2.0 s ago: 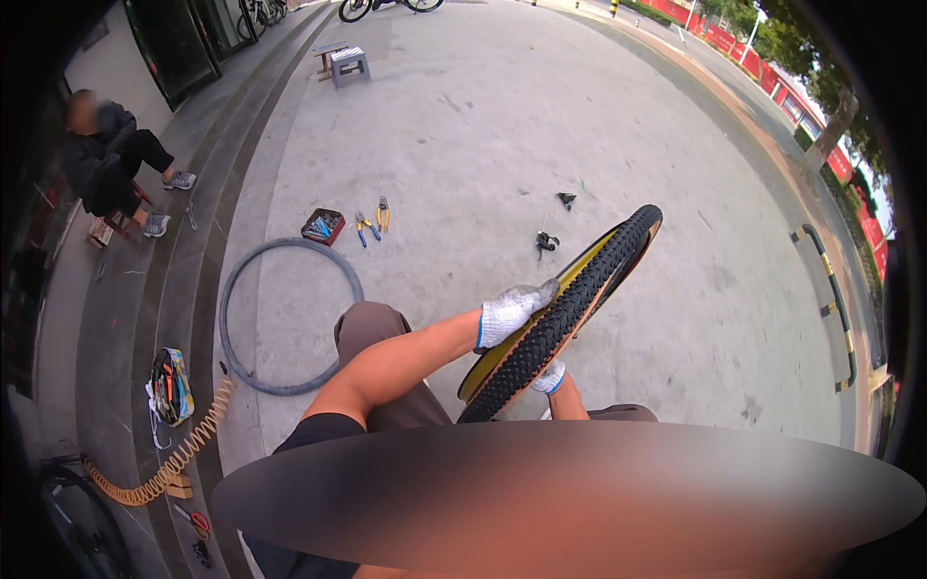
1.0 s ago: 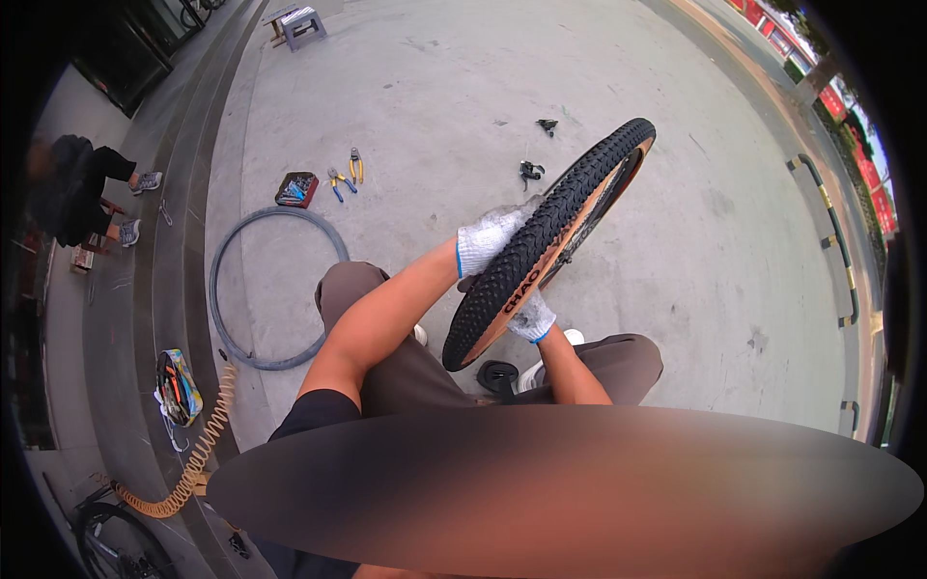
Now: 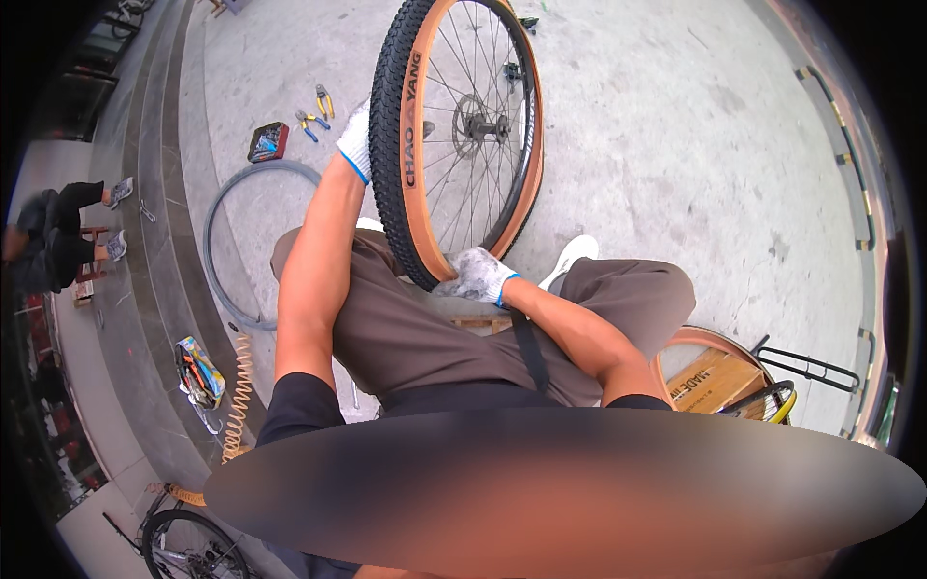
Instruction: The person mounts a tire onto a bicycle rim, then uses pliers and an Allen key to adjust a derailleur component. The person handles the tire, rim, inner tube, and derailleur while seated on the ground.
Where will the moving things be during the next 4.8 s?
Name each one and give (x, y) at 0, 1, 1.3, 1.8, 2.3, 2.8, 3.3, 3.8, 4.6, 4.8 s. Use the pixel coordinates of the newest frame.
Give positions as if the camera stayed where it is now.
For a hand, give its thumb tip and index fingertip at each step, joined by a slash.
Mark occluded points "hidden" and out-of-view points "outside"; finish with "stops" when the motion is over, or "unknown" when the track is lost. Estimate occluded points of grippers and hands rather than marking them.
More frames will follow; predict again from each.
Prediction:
bicycle wheel with tan-wall tire: (466, 130) (445, 95) (429, 88) (387, 96) (371, 126) (363, 131) stops
black brake and shift lever: (513, 71) (513, 71) (513, 71) (513, 71) (513, 71) (513, 71) (513, 71) (512, 70) (439, 156) (420, 178)
black brake and shift lever: (530, 25) (530, 25) (530, 25) (530, 25) (530, 25) (530, 25) (530, 25) (530, 25) (530, 30) (545, 57)
left hand: (394, 91)/(409, 96) (371, 77)/(392, 74) (357, 57)/(388, 64) (295, 85)/(315, 83) (267, 143)/(286, 139) (257, 158)/(275, 158) (249, 181)/(253, 194) (424, 95)/(425, 100) (458, 137)/(450, 154) (441, 163)/(425, 171)
right hand: (438, 291)/(452, 274) (499, 242)/(493, 228) (498, 235)/(504, 208) (492, 258)/(498, 236) (506, 273)/(514, 262) (539, 233)/(546, 224) (550, 101)/(555, 95) (522, 74)/(526, 74) (536, 37)/(538, 33) (557, 66)/(558, 62)

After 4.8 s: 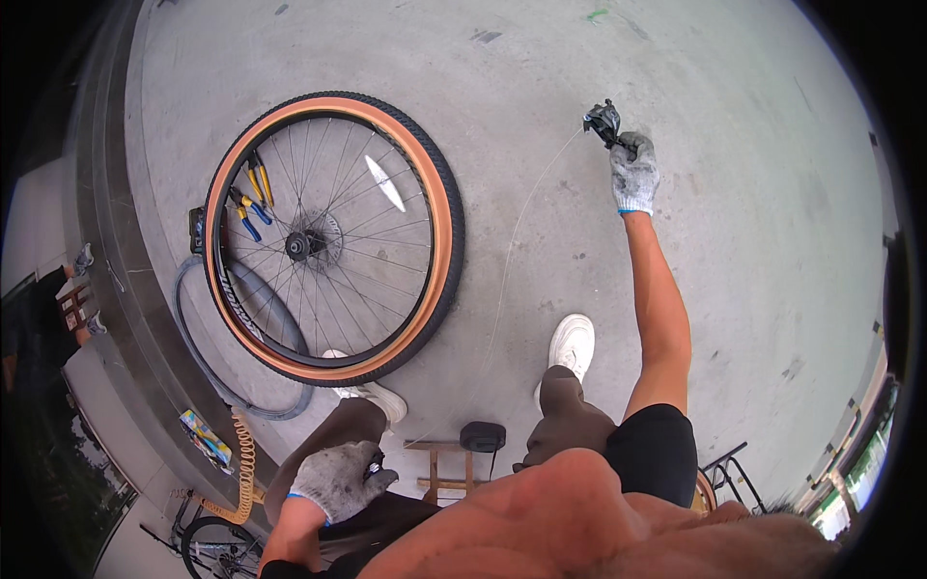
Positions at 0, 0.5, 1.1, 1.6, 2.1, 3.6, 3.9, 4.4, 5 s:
bicycle wheel with tan-wall tire: (319, 242) (319, 242) (319, 242) (319, 242) (319, 242) (334, 156) (340, 121) (339, 153) (313, 248)
black brake and shift lever: (374, 468) (365, 504) (409, 533) (390, 511) (416, 433) (440, 418) stops
black brake and shift lever: (604, 122) (561, 369) (425, 532) (433, 486) (436, 421) (489, 391) stops
yellow-handled cable cutter: (259, 177) (259, 177) (259, 177) (259, 177) (259, 177) (259, 177) (272, 165) (285, 237) (284, 394)
left hand: (393, 482)/(378, 462) (369, 520)/(369, 496) (404, 505)/(432, 503) (409, 522)/(401, 495) (346, 442)/(352, 402) (279, 217)/(267, 198) (296, 186)/(297, 181) (292, 247)/(294, 249) (297, 404)/(302, 404)
right hand: (618, 144)/(623, 136) (597, 382)/(589, 358) (445, 529)/(427, 521) (425, 475)/(427, 450) (436, 399)/(427, 391) (380, 390)/(364, 361) (390, 392)/(378, 361) (400, 392)/(387, 359) (331, 376)/(317, 358)

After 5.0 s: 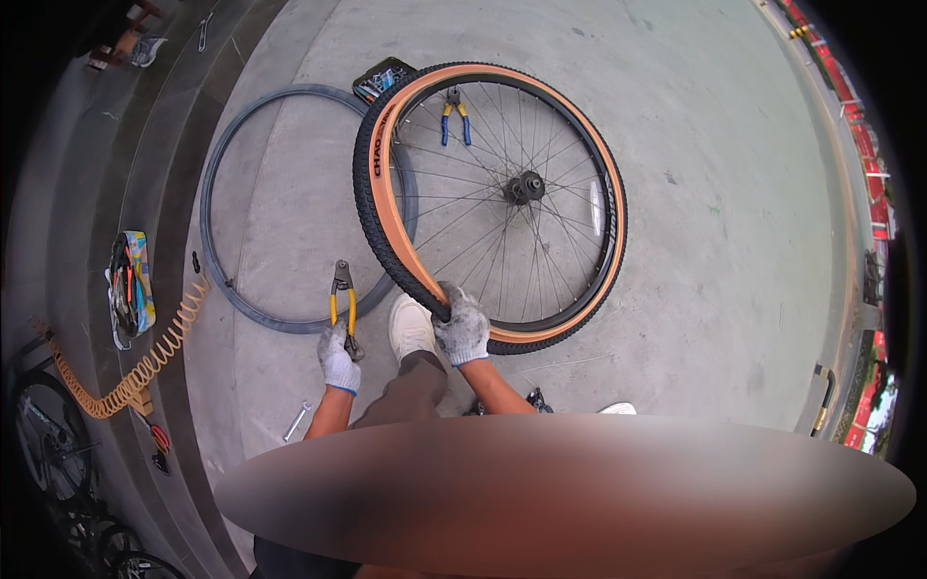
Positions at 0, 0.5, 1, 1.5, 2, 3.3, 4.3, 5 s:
black brake and shift lever: (537, 401) (537, 401) (537, 401) (537, 401) (537, 401) (537, 401) (579, 451) (561, 520)
yellow-handled cable cutter: (343, 297) (342, 259) (548, 313) (679, 501) (674, 488) (709, 538) (705, 501) (656, 486)
left hand: (339, 320)/(342, 323) (344, 302)/(343, 299) (497, 348)/(487, 332) (629, 515)/(630, 494) (611, 495)/(604, 483) (483, 376)/(470, 373) (599, 428)/(592, 428) (606, 505)/(590, 499)
right hand: (438, 312)/(443, 284) (418, 317)/(428, 284) (556, 398)/(566, 378) (679, 493)/(676, 464) (678, 480)/(672, 469) (718, 531)/(715, 500) (709, 493)/(701, 469) (637, 478)/(644, 462)

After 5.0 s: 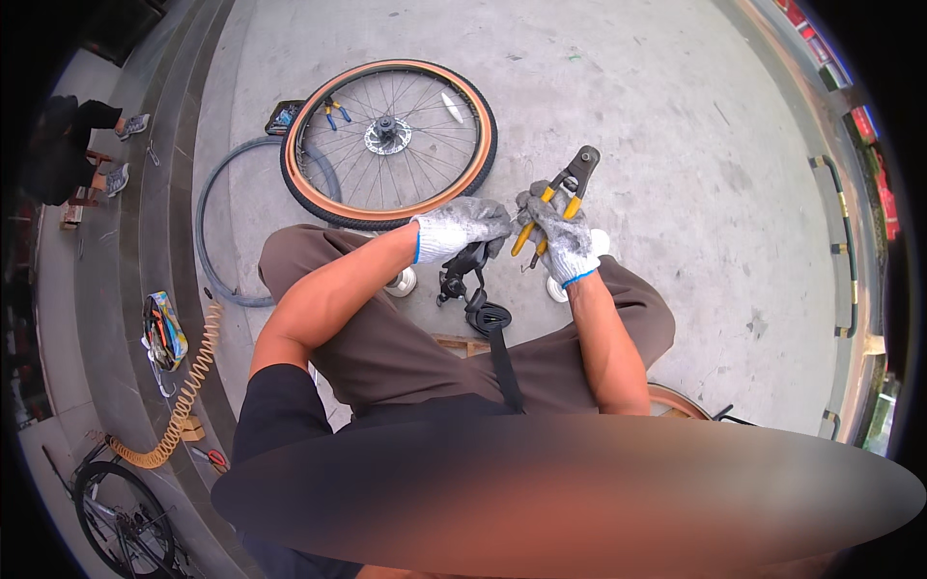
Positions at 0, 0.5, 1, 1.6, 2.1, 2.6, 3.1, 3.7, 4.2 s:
black brake and shift lever: (469, 258) (467, 227) (450, 209) (450, 218) (448, 224) (445, 231) (446, 219) (440, 183) (437, 178)
yellow-handled cable cutter: (559, 198) (564, 190) (503, 227) (499, 237) (495, 242) (493, 248) (495, 235) (562, 203) (655, 194)
left hand: (512, 230)/(500, 240) (485, 236)/(485, 210) (462, 231)/(461, 198) (458, 244)/(461, 214) (450, 250)/(457, 221) (442, 253)/(456, 219) (448, 244)/(459, 210) (456, 187)/(438, 166) (451, 175)/(434, 166)
right hand: (531, 200)/(532, 188) (545, 200)/(543, 184) (516, 255)/(506, 240) (515, 267)/(493, 238) (512, 268)/(491, 239) (509, 273)/(493, 244) (496, 264)/(503, 251) (544, 204)/(551, 197) (643, 190)/(651, 158)

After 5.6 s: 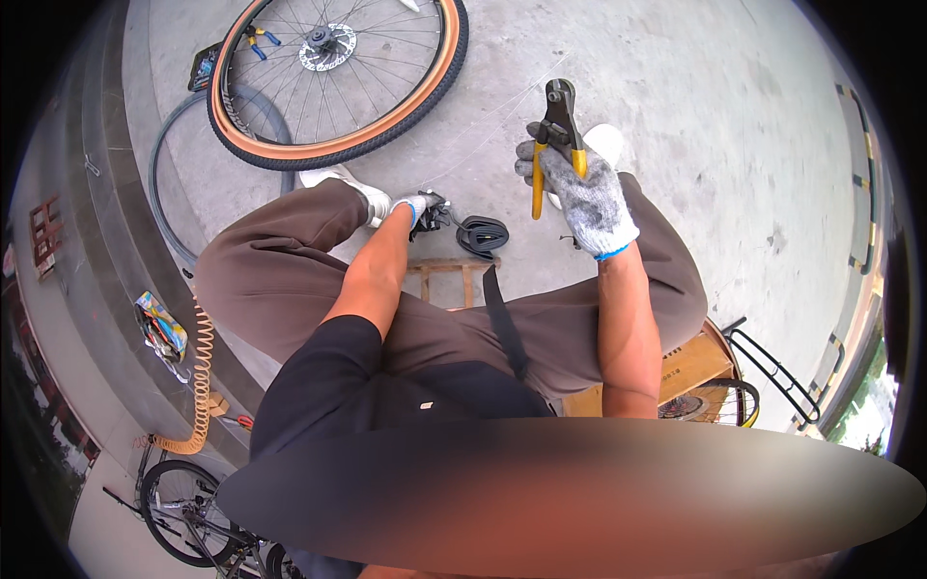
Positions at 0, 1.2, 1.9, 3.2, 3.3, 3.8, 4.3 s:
black brake and shift lever: (439, 214) (439, 216) (444, 214) (466, 159) (456, 163) (448, 212) (446, 215)
black brake and shift lever: (420, 217) (378, 245) (380, 245) (423, 199) (422, 191) (429, 221) (396, 200)
yellow-handled cable cutter: (558, 142) (547, 537) (494, 518) (622, 343) (633, 324) (678, 252) (687, 266)
left hand: (440, 201)/(443, 207) (434, 211)/(439, 184) (444, 212)/(450, 186) (464, 148)/(468, 124) (457, 152)/(456, 134) (452, 199)/(445, 199) (531, 177)/(531, 164)
right hand: (540, 153)/(530, 133) (506, 213)/(486, 198) (490, 201)/(499, 178) (545, 142)/(542, 124) (563, 135)/(552, 116) (587, 123)/(559, 109) (599, 96)/(597, 102)

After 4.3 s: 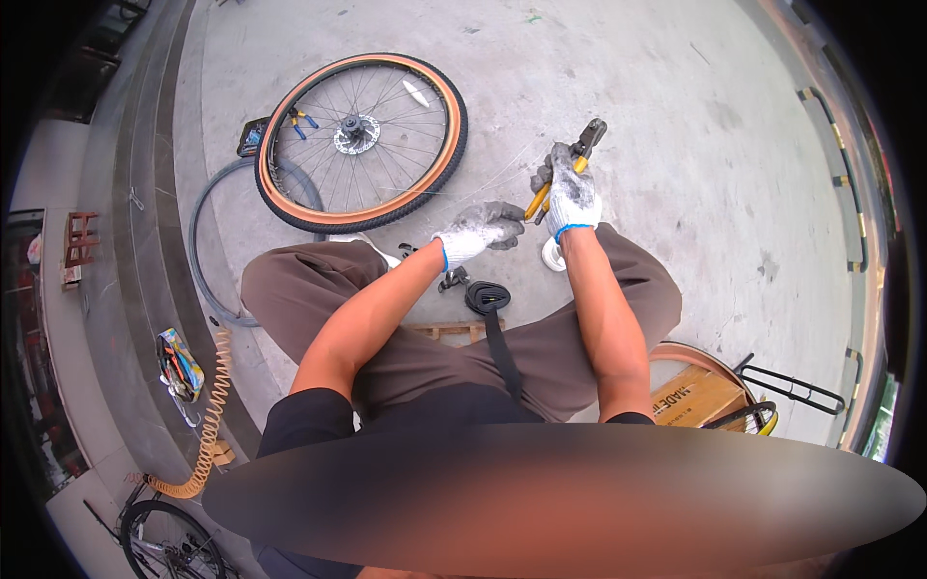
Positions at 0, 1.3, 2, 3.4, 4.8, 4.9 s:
black brake and shift lever: (453, 278) (453, 278) (453, 275) (481, 250) stops
black brake and shift lever: (408, 252) (408, 252) (408, 252) (414, 250) (642, 440) (668, 497)
yellow-handled cable cutter: (569, 164) (510, 235) (510, 198) stops
left hand: (516, 223)/(517, 218) (399, 170)/(389, 153) (362, 216)/(360, 189) (367, 203)/(365, 180) (439, 226)/(433, 209) (444, 224)/(437, 209)
right hand: (555, 146)/(555, 152) (508, 248)/(521, 243) (471, 290)/(478, 273) (446, 264)/(440, 259) (621, 344)/(640, 329) (640, 390)/(662, 380)

